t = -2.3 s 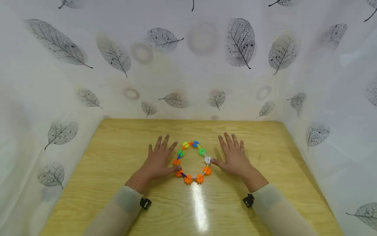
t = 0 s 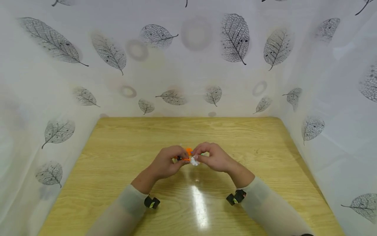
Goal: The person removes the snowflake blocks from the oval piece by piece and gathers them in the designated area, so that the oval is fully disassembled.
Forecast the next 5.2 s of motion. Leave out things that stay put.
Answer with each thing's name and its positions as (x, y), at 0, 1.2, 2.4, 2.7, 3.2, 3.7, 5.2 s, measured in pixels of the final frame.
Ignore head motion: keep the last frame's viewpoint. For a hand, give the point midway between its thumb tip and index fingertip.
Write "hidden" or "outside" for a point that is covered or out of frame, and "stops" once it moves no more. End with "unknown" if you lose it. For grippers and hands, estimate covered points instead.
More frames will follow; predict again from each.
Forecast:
multicolored snowflake block chain: (185, 155) (187, 152) (189, 151) (190, 150) (189, 150) (197, 153) (181, 155)
white snowflake block: (194, 161) (198, 158) (197, 157) (196, 156) (194, 156) (189, 154) (143, 144)
left hand: (186, 163) (190, 171) (193, 158) (193, 158) (191, 158) (185, 155) (139, 144)
right hand: (196, 159) (199, 157) (201, 159) (201, 160) (200, 160) (203, 160) (208, 159)

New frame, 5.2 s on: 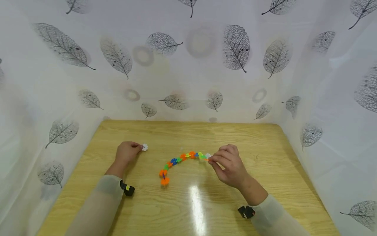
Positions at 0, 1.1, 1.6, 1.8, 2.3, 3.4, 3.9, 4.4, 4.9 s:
orange snowflake block: (206, 160) (206, 160) (204, 160) (203, 160) (204, 160) (204, 158) (202, 157) (201, 157) (188, 147)
left hand: (141, 147) (139, 145) (160, 142) (170, 144) (195, 155) (202, 159) (199, 158) (198, 158) (187, 149)

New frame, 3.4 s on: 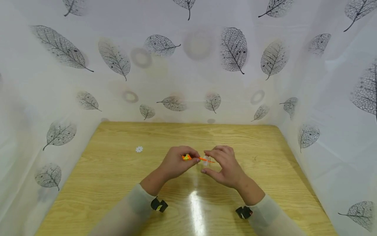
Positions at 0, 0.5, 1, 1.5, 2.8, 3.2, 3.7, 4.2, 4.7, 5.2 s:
orange snowflake block: (202, 159) (200, 159) (199, 159) (186, 149) (145, 142) (136, 144) (132, 148) stops
left hand: (200, 160) (197, 159) (197, 159) (185, 150) (142, 141) (133, 143) (129, 147) (128, 148) (128, 149) (130, 147)

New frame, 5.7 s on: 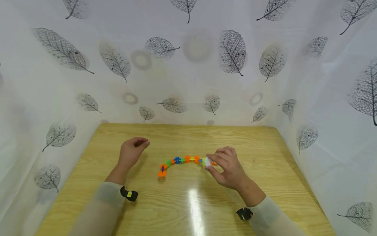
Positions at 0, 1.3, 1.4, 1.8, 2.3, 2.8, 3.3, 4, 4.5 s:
multicolored snowflake block chain: (183, 160) (198, 161) (199, 163) (164, 166) (165, 166) (164, 166) (164, 166) (162, 165) (196, 165)
white snowflake block: (208, 161) (205, 160) (205, 160) (204, 161) (204, 161) (204, 160) (203, 161) (201, 159) (200, 160)
orange snowflake block: (214, 163) (212, 163) (212, 163) (211, 163) (211, 164) (210, 163) (209, 164) (206, 162) (204, 163)
left hand: (148, 142) (197, 159) (198, 161) (202, 163) (201, 163) (201, 163) (200, 163) (198, 161) (196, 160)

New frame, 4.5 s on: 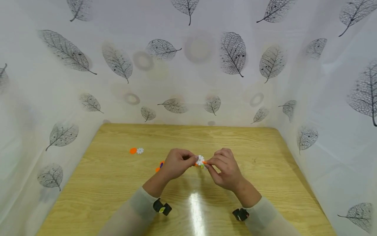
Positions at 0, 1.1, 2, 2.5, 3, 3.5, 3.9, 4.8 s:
multicolored snowflake block chain: (196, 165) (187, 159) stops
white snowflake block: (200, 160) (165, 141) (134, 139) (128, 143) (126, 149) stops
orange snowflake block: (205, 163) (213, 161) stops
left hand: (197, 159) (162, 142) (131, 138) (124, 143) (122, 149) (121, 152) (121, 152) (134, 142)

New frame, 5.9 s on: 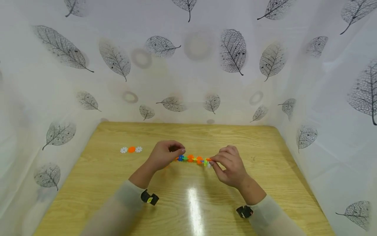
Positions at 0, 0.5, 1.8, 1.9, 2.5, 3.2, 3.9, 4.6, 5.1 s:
multicolored snowflake block chain: (186, 159) (190, 158) (199, 165) (197, 165) (195, 165) (195, 166) (195, 166) (192, 161) hidden
orange snowflake block: (209, 159) (208, 159) (206, 158) (205, 158) (204, 158) (201, 157) (200, 158) (175, 140) (153, 137)
left hand: (184, 151) (201, 158) (203, 158) (202, 158) (201, 158) (199, 157) (197, 156) (172, 141) (151, 137)

